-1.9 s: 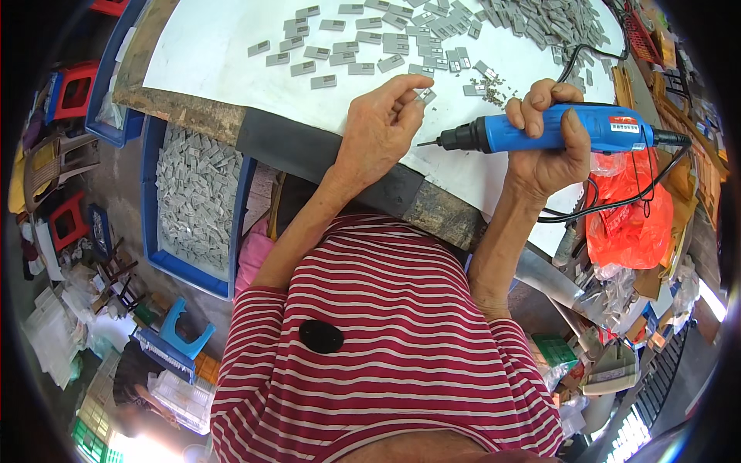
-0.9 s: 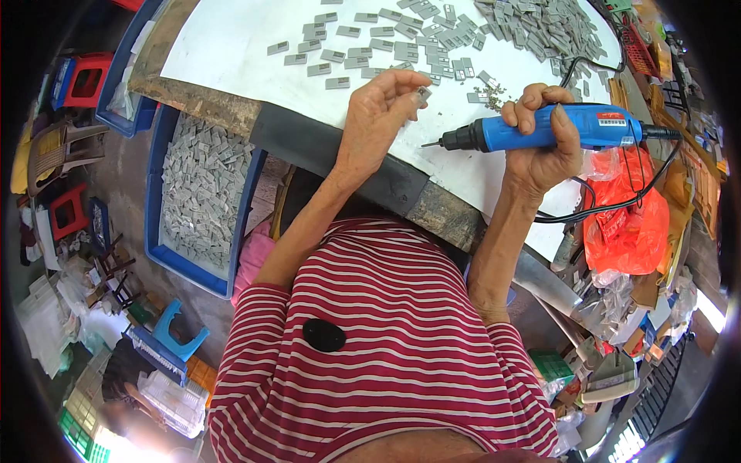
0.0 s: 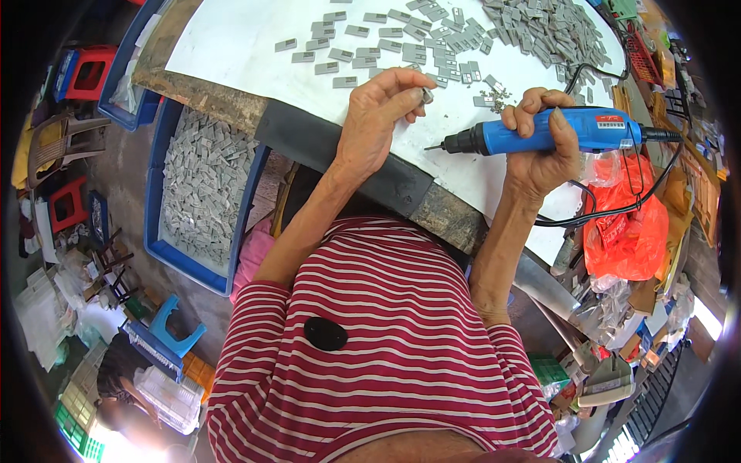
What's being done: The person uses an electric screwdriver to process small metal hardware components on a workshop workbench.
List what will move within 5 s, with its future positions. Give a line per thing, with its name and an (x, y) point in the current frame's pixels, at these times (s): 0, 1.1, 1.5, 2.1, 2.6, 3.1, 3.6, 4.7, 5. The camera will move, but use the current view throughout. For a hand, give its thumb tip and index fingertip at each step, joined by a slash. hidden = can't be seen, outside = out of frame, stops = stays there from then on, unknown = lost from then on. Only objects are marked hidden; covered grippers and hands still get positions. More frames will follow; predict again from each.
blue electric screwdriver: (552, 131) (544, 131) (548, 132) (574, 151) (564, 153) (565, 150) (570, 154) (565, 155) (565, 157)
small gray metal hinge plate: (425, 96) (366, 80) (315, 82) (156, 173) hidden hidden hidden hidden hidden
left hand: (418, 95)/(428, 85) (362, 80)/(360, 59) (300, 77)/(314, 61) (140, 174)/(140, 168) (286, 119)/(286, 103) (425, 131)/(424, 103) (438, 124)/(435, 112) (433, 124)/(431, 115) unknown
right hand: (556, 120)/(555, 98) (551, 122)/(547, 96) (562, 120)/(557, 95) (576, 134)/(584, 112) (537, 118)/(564, 101) (561, 126)/(573, 104) (596, 148)/(592, 124) (578, 140)/(587, 118) (576, 141)/(586, 119)

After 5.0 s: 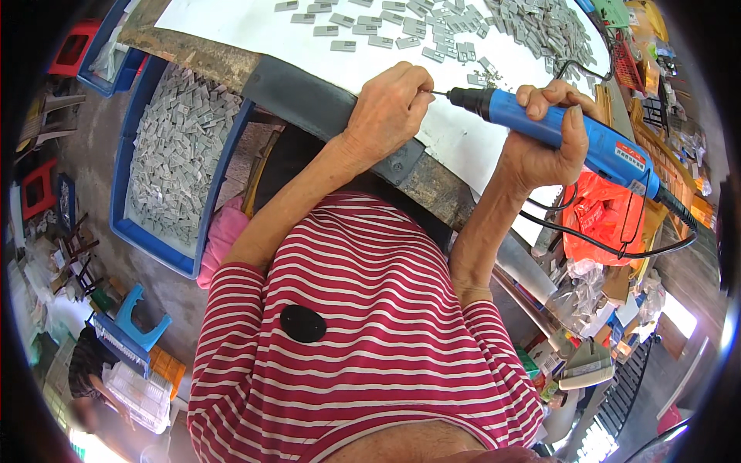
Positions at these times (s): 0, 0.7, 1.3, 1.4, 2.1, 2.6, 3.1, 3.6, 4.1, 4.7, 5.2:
blue electric screwdriver: (562, 130) (567, 135) (589, 158) (589, 158) (563, 113) (556, 96) (562, 101) (566, 105) (566, 108) (561, 98) (555, 93)
small gray metal hinge plate: (433, 54) (433, 54) (438, 56) (437, 59) (430, 95) stops
right hand: (573, 115)/(582, 97) (570, 121)/(584, 100) (597, 144)/(614, 127) (597, 143)/(612, 125) (548, 81)/(554, 65) (534, 59)/(548, 49) (552, 68)/(559, 54) (566, 78)/(564, 63) (564, 78)/(564, 67) (547, 64)/(553, 53) (536, 58)/(548, 47)

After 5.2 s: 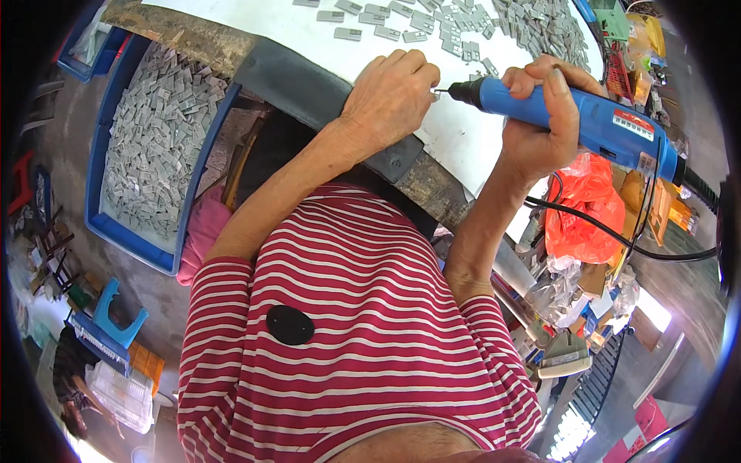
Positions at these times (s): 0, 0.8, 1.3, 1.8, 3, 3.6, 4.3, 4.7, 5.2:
blue electric screwdriver: (568, 112) (570, 118) (571, 118) (566, 109) (557, 100) (551, 101) (552, 99) (552, 94) (556, 122)
right hand: (557, 78)/(567, 67) (564, 87)/(573, 70) (562, 87)/(577, 70) (547, 67)/(558, 61) (524, 59)/(535, 49) (503, 65)/(524, 52) (502, 63)/(523, 49) (501, 60)/(518, 49) (510, 96)/(533, 72)

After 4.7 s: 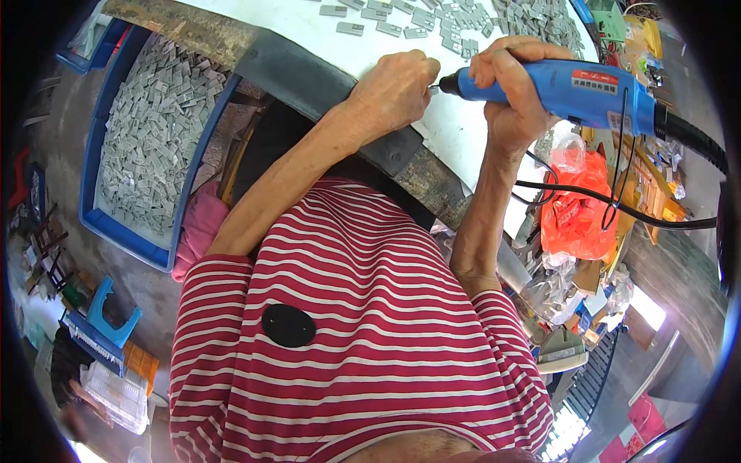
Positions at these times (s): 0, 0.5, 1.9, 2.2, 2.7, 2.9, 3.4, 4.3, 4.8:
blue electric screwdriver: (551, 89) (555, 117) (580, 102) (577, 99) (584, 133) (582, 133) (584, 135) (580, 132) (579, 130)
left hand: (425, 87)/(425, 80) (428, 93)/(429, 80) (154, 103)/(151, 92) (134, 117)/(129, 105) (448, 87)/(449, 64) (449, 83)/(446, 67) (445, 83)/(443, 72) (442, 83)/(441, 72) (442, 87)/(443, 79)
right hand: (502, 56)/(519, 46) (510, 90)/(533, 68) (571, 67)/(578, 66) (567, 67)/(577, 65) (597, 120)/(602, 104) (595, 121)/(601, 106) (594, 121)/(601, 104) (590, 114)/(594, 99) (588, 114)/(593, 97)

